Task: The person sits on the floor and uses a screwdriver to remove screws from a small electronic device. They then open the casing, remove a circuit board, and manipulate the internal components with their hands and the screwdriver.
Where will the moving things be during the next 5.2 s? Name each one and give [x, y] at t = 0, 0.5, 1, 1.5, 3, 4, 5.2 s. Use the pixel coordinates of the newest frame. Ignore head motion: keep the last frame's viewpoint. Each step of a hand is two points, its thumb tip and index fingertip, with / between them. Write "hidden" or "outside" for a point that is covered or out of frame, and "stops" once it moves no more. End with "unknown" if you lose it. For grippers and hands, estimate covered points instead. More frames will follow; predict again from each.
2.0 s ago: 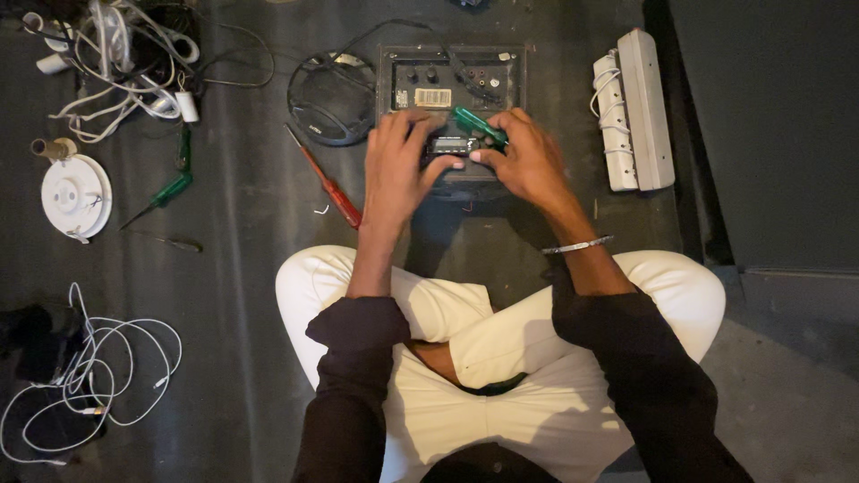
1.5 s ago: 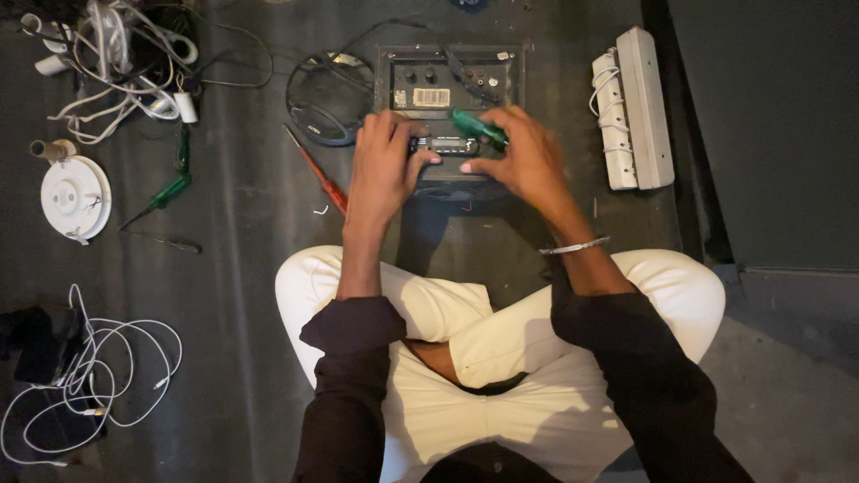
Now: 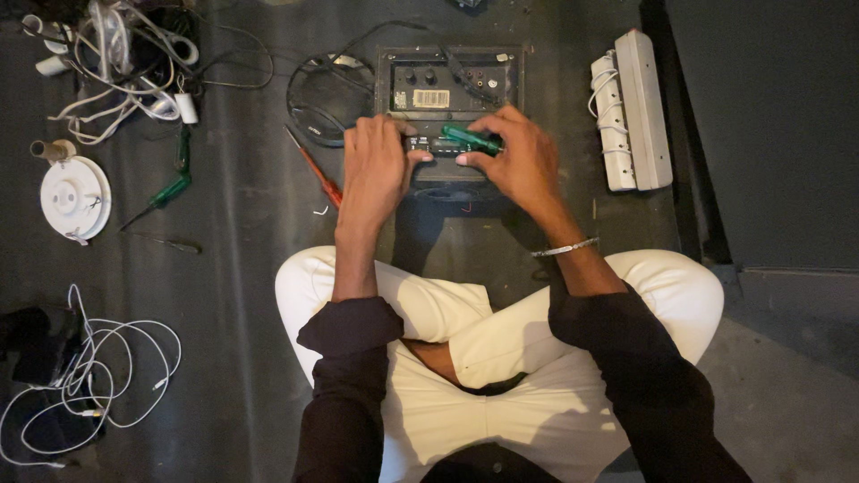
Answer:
green-handled screwdriver: [486, 144] [485, 140] [484, 141] [506, 108] [495, 103] [469, 114] [474, 112]
left hand: [433, 156]/[406, 128] [444, 159]/[423, 129] [444, 155]/[428, 132] [470, 165]/[456, 129] [475, 156]/[452, 132] stops
right hand: [457, 165]/[472, 133] [459, 159]/[475, 127] [462, 162]/[479, 130] [486, 111]/[488, 94] [482, 108]/[483, 80] [472, 126]/[463, 106] [476, 120]/[467, 100]

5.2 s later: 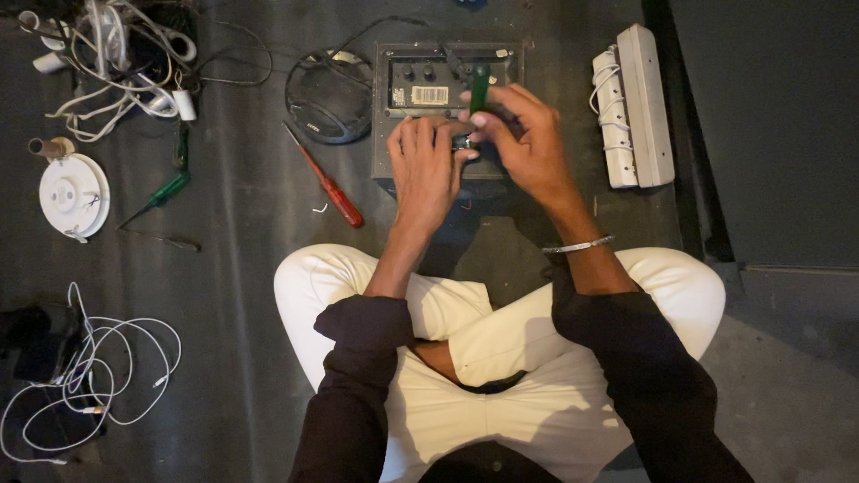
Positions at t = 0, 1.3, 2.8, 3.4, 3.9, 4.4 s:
green-handled screwdriver: [476, 110] [483, 100] [487, 103] [489, 102] [520, 77] [493, 134]
left hand: [473, 151]/[456, 125] [474, 153]/[463, 123] [473, 151]/[464, 122] [472, 151]/[463, 121] [465, 147]/[461, 114] [448, 143]/[439, 109]
right hand: [479, 118]/[470, 99] [484, 109]/[486, 81] [477, 119]/[489, 89] [478, 111]/[480, 90] [520, 83]/[517, 63] [470, 144]/[482, 116]

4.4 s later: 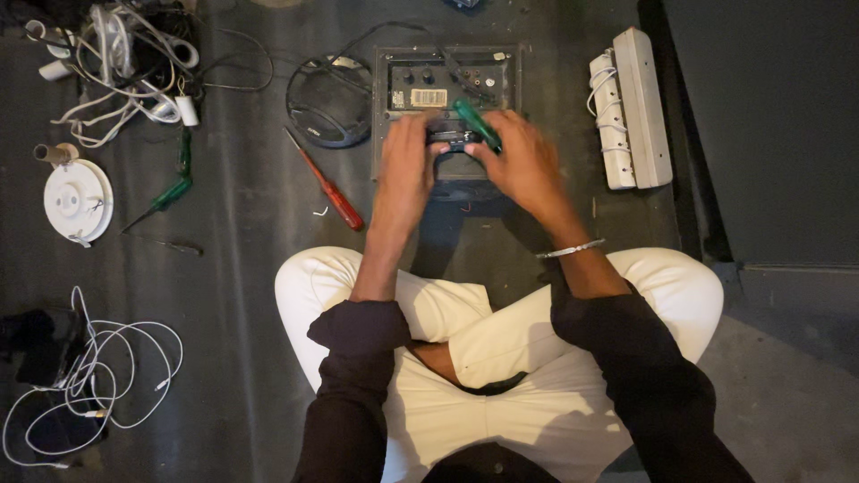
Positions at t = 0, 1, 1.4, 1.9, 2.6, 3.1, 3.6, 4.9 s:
green-handled screwdriver: [490, 136] [489, 135] [490, 130] [494, 127] [496, 128] [498, 129] [499, 126] [506, 128]
left hand: [445, 145]/[436, 112] [406, 150]/[402, 129] [399, 136]/[397, 120] [405, 131]/[397, 120] [424, 148]/[399, 114] [418, 141]/[387, 104] [410, 144]/[399, 116] [414, 137]/[402, 117]
right hand: [467, 146]/[478, 119] [469, 155]/[480, 135] [469, 136]/[482, 129] [470, 127]/[489, 130] [472, 121]/[493, 135] [473, 121]/[492, 136] [470, 125]/[488, 135] [474, 121]/[492, 125]

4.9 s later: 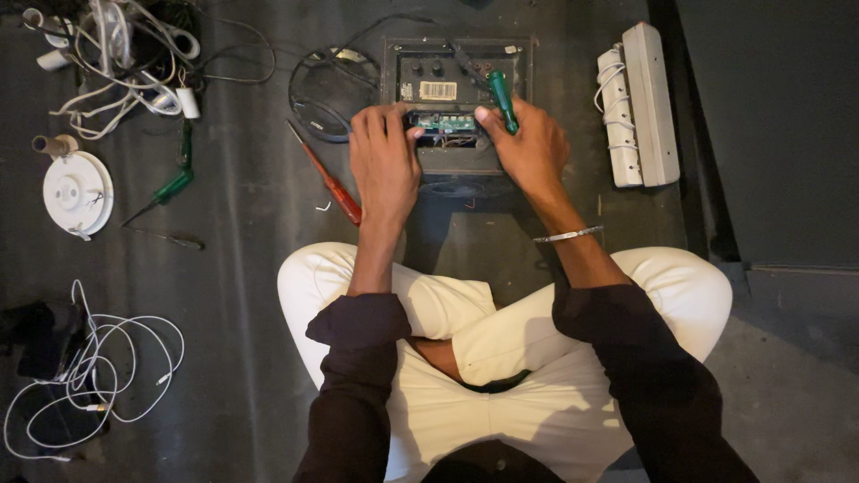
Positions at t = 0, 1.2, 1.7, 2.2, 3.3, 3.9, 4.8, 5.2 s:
green-handled screwdriver: [510, 122] [512, 123] [491, 131] [498, 125] [493, 140] [497, 149] stops
black audio module with green circuit board: [444, 122] [428, 105] [435, 114] [435, 112] [389, 92] [419, 101] [436, 115] [445, 104]
left hand: [417, 130]/[405, 110] [415, 122]/[402, 115] [413, 119]/[393, 97] [412, 125]/[400, 105] [372, 114]/[362, 104] [386, 119]/[379, 105] [378, 111]/[373, 97] [414, 128]/[392, 119]
right hand: [478, 115]/[495, 119] [483, 118]/[496, 102] [477, 132]/[497, 99] [485, 124]/[502, 105] [486, 113]/[507, 94] [476, 119]/[491, 72] [470, 124]/[463, 100] [480, 123]/[476, 101]

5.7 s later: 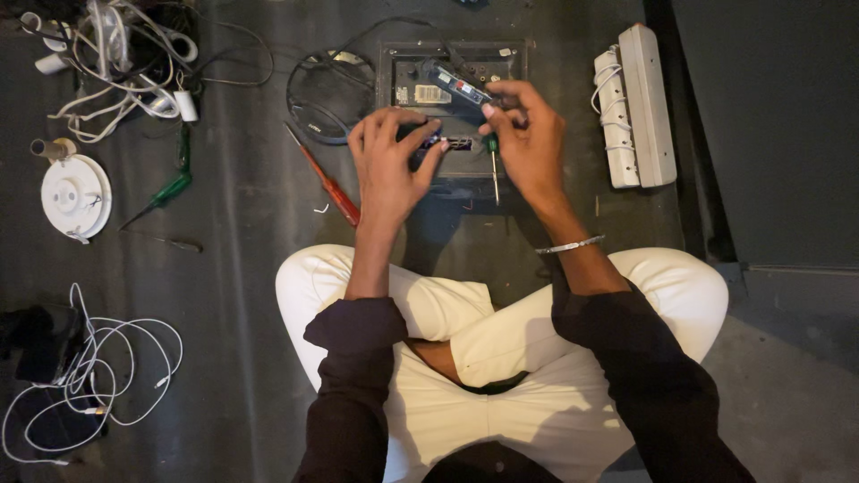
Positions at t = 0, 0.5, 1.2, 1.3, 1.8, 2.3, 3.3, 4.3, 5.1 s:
left hand: [444, 147]/[437, 125] [433, 142]/[432, 131] [422, 144]/[413, 134] [427, 149]/[415, 138] [419, 151]/[421, 130] [423, 152]/[422, 134] [438, 144]/[418, 118] [437, 141]/[417, 114] [436, 151]/[428, 111]
right hand: [488, 110]/[490, 86] [487, 111]/[490, 86] [484, 111]/[487, 88] [485, 110]/[486, 87] [483, 112]/[482, 91] [482, 113]/[481, 95] stops

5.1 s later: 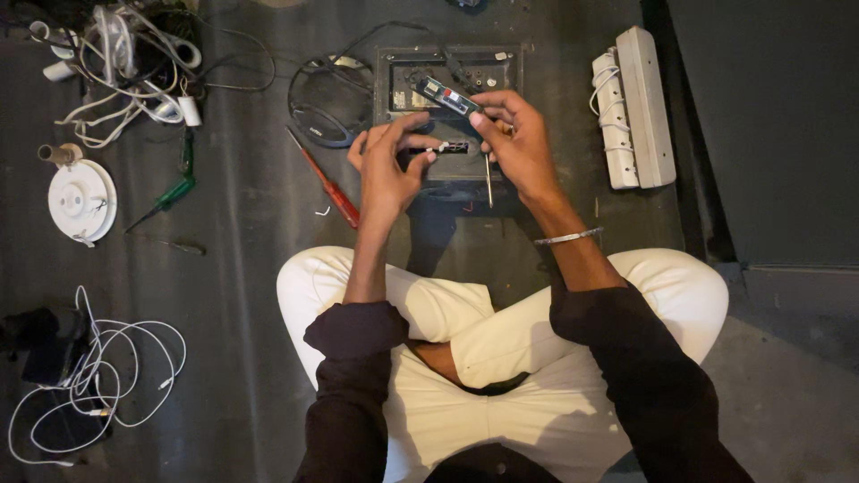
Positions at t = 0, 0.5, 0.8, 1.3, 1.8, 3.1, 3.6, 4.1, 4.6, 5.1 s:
black audio module with green circuit board: [451, 98] [448, 101] [444, 106] [438, 107] [440, 107] [434, 113] stops
left hand: [433, 154]/[425, 115] [426, 153]/[421, 115] [426, 144]/[415, 117] [422, 138]/[392, 110] [428, 143]/[414, 120] [433, 142]/[424, 139] [440, 144]/[427, 139] [436, 156]/[431, 141] [436, 149]/[427, 141] [432, 147]/[422, 144]

